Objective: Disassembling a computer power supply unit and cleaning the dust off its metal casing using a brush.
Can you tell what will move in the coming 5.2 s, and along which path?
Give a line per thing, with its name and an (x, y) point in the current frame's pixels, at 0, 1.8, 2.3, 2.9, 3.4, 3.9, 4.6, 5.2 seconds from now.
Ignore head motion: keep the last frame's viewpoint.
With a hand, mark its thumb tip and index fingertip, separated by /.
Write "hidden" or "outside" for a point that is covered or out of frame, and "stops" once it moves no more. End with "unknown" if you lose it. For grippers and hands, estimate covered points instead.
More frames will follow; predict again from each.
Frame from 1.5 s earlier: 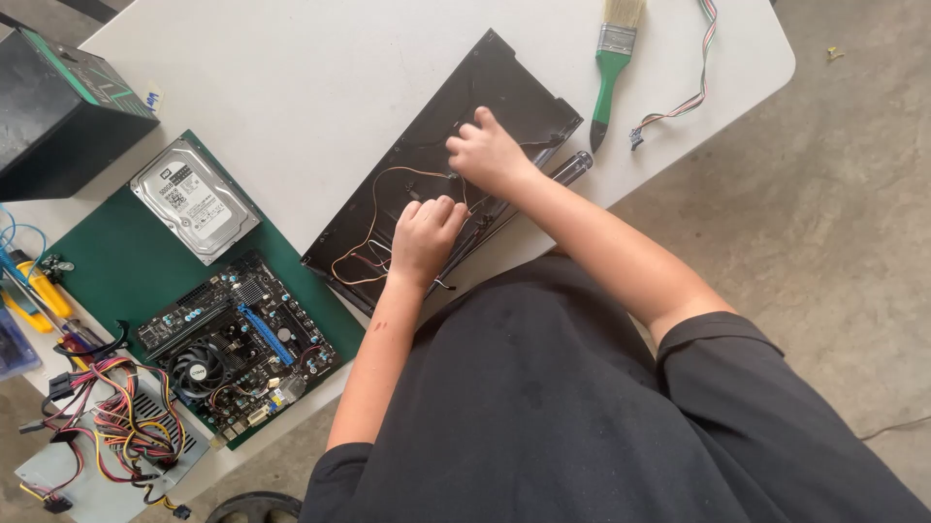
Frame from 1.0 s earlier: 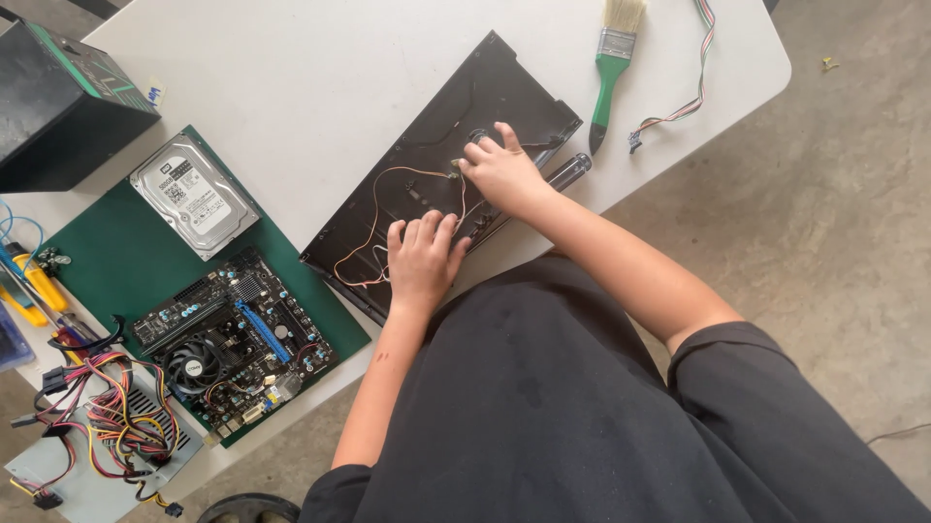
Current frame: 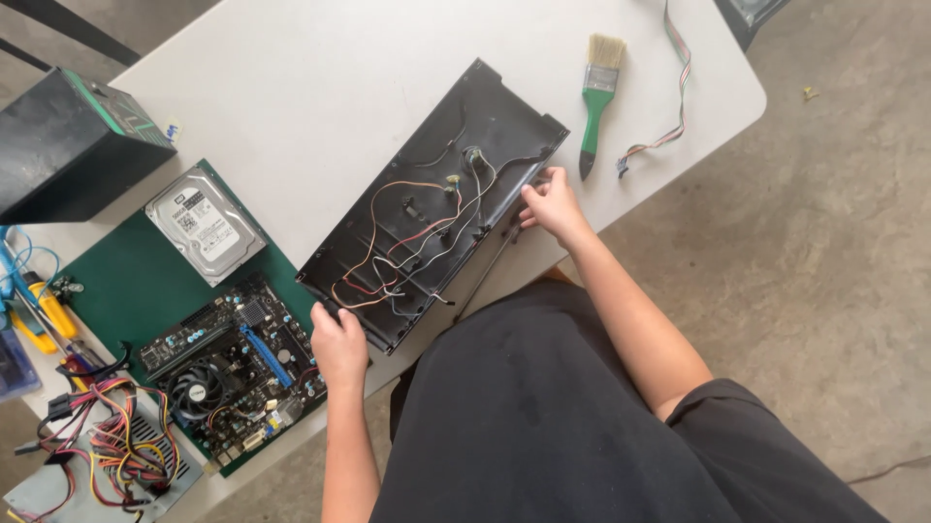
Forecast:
black computer front panel with wires: (432, 208) outside outside outside outside stops
clear-handled screwdriver: (502, 244) hidden hidden (503, 225) (540, 232) (527, 212) (518, 196) (516, 186)
grey power supply unit with cables: (99, 468) (99, 468) (99, 468) (99, 468) (99, 468) (99, 468) (102, 510) outside
right hand: (525, 184)/(546, 172) outside outside/(694, 3) outside (582, 234)/(542, 202) (555, 218)/(529, 192) (543, 204)/(537, 183) (539, 197)/(538, 173)

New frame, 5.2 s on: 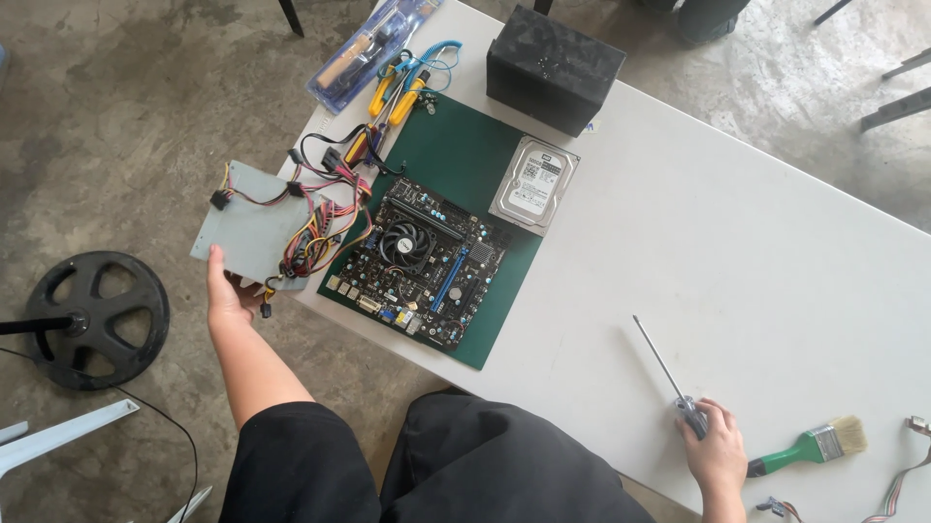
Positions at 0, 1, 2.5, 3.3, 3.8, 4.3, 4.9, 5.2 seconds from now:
clear-handled screwdriver: (678, 395) (686, 386) (722, 390) outside (873, 415) (858, 404) (865, 385) (860, 375)
grey power supply unit with cables: (256, 228) (429, 251) (662, 350) (672, 366) (714, 398) stops
left hand: (214, 244)/(238, 246) (374, 237)/(385, 225) (596, 351)/(562, 352) (587, 365)/(578, 367) (637, 328)/(658, 316) (693, 329)/(704, 331) (694, 325)/(698, 325) (691, 324)/(693, 322)
right hand: (681, 421)/(695, 407) (688, 415)/(702, 403) (704, 436)/(737, 415) outside (863, 423)/(916, 416) (834, 406)/(887, 396) (835, 385)/(887, 363) (825, 381)/(879, 352)

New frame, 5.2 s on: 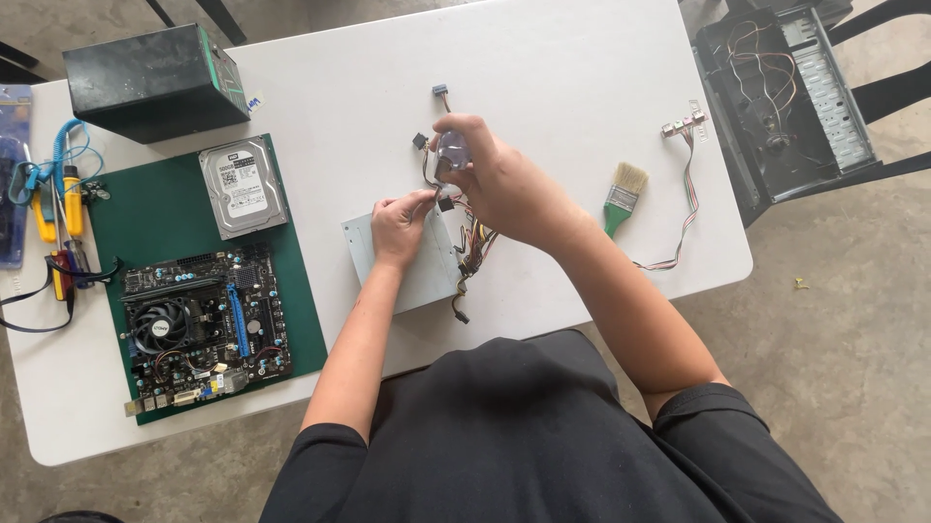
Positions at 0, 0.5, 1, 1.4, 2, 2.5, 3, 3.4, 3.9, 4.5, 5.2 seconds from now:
clear-handled screwdriver: (449, 155) (438, 154) (443, 132) (419, 137) (429, 143) (433, 143) (420, 141) (421, 146) (421, 150) (427, 141) (456, 140)
left hand: (434, 197)/(437, 194) (436, 200)/(434, 200) (423, 196)/(412, 149) (450, 164)/(419, 148) (440, 155)/(434, 133) (444, 168)/(444, 156) (438, 159)/(430, 117) (440, 147)/(422, 114) (443, 148)/(420, 123) (458, 166)/(420, 101) (427, 209)/(433, 192)
right hand: (439, 179)/(437, 129) (421, 174)/(417, 140) (458, 119)/(429, 103) (423, 156)/(444, 126) (396, 154)/(430, 126) (422, 150)/(428, 129) (418, 137)/(422, 121) (387, 172)/(410, 118) (384, 168)/(398, 114) (404, 156)/(425, 109) (461, 138)/(461, 89)

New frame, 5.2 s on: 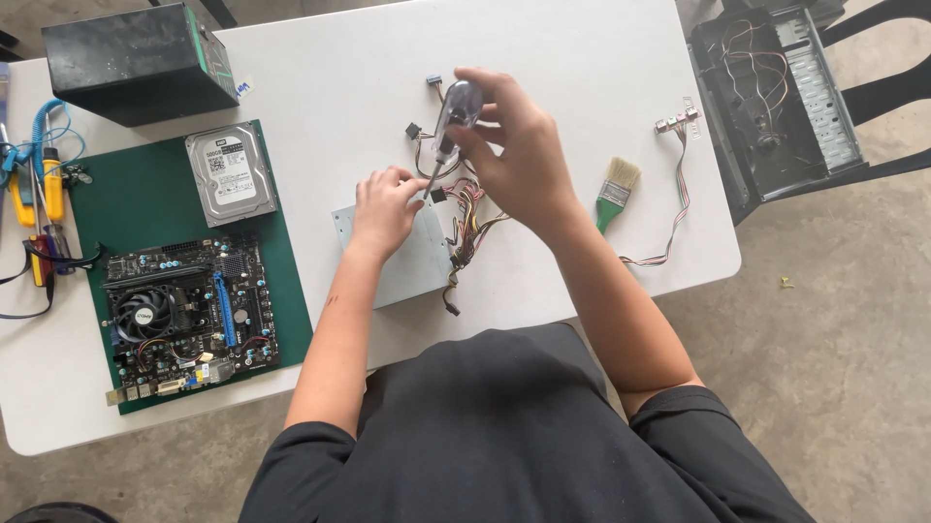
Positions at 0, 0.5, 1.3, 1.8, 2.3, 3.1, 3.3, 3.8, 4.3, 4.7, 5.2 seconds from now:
clear-handled screwdriver: (451, 131) (478, 122) (531, 196) (523, 215) (463, 231) (507, 265) (495, 264) (477, 265) (465, 263) (463, 264) (460, 247)
left hand: (420, 202)/(426, 185) (414, 207)/(414, 212) (84, 192)/(77, 197) (93, 194)/(75, 190) (420, 265)/(424, 241) (461, 286)/(457, 279) (455, 282)/(453, 265) (450, 272)/(455, 267) (467, 282)/(468, 231) (492, 296)/(496, 231) (478, 260)/(476, 222)
right hand: (456, 129)/(457, 79) (499, 113)/(510, 57) (578, 186)/(592, 150) (574, 207)/(593, 166) (486, 248)/(521, 202) (525, 278)/(545, 237) (510, 278)/(526, 237) (483, 279)/(496, 238) (466, 270)/(437, 232) (455, 272)/(446, 252) (446, 255)/(448, 225)

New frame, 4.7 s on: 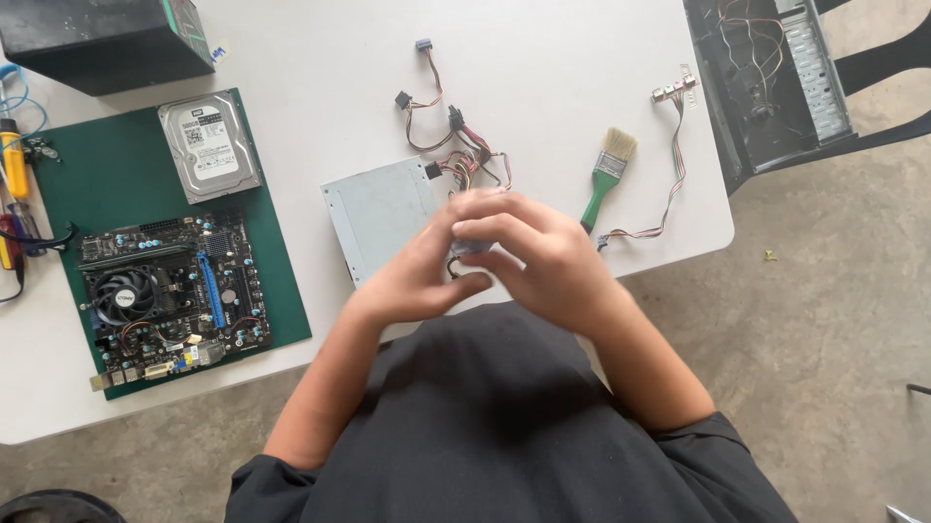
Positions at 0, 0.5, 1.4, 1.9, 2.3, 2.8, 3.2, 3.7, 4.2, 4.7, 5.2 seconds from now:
clear-handled screwdriver: (468, 244) (465, 227) (451, 253) (451, 252) (458, 240) (469, 236) (460, 238) (456, 246) (446, 243) (447, 234) (486, 216)
left hand: (498, 277)/(501, 209) (481, 240)/(480, 200) (473, 265)/(462, 231) (466, 260)/(473, 225) (477, 264)/(477, 207) (487, 246)/(481, 214) (496, 250)/(454, 230) (500, 248)/(446, 229) (488, 235)/(458, 224) (489, 243)/(458, 201) (475, 239)/(461, 204)
right hand: (461, 252)/(453, 232) (452, 235)/(455, 203) (475, 241)/(432, 238) (471, 259)/(421, 251) (459, 241)/(450, 213) (455, 248)/(464, 219) (435, 280)/(466, 219) (441, 281)/(463, 219) (442, 283)/(438, 215) (432, 275)/(459, 192) (464, 228)/(474, 181)

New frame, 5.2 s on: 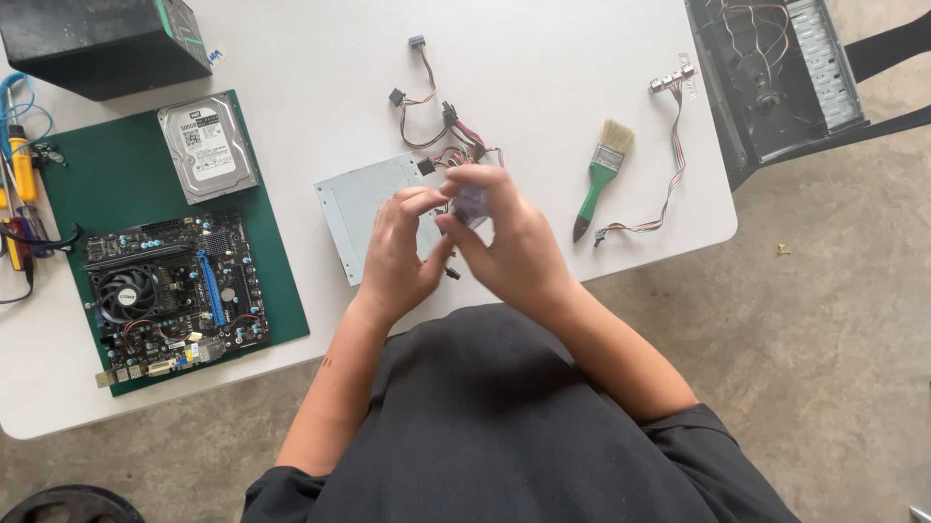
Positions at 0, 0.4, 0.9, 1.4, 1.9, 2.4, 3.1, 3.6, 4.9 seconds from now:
clear-handled screwdriver: (465, 208) (515, 209) (540, 215) (464, 202) (364, 184) (336, 168) (249, 156) (252, 162) (228, 171)
left hand: (461, 232)/(445, 197) (439, 252)/(441, 243) (442, 243)/(440, 245) (310, 232)/(301, 234) (75, 195)/(71, 190) (68, 177)/(52, 160) (319, 196)/(324, 182) (321, 194)/(324, 190) (290, 181)/(258, 169)
right hand: (444, 220)/(451, 172) (514, 197)/(539, 162) (551, 201)/(578, 171) (478, 191)/(502, 157) (390, 185)/(402, 147) (361, 171)/(379, 138) (259, 158)/(265, 124) (247, 167)/(237, 133) (212, 202)/(126, 121)

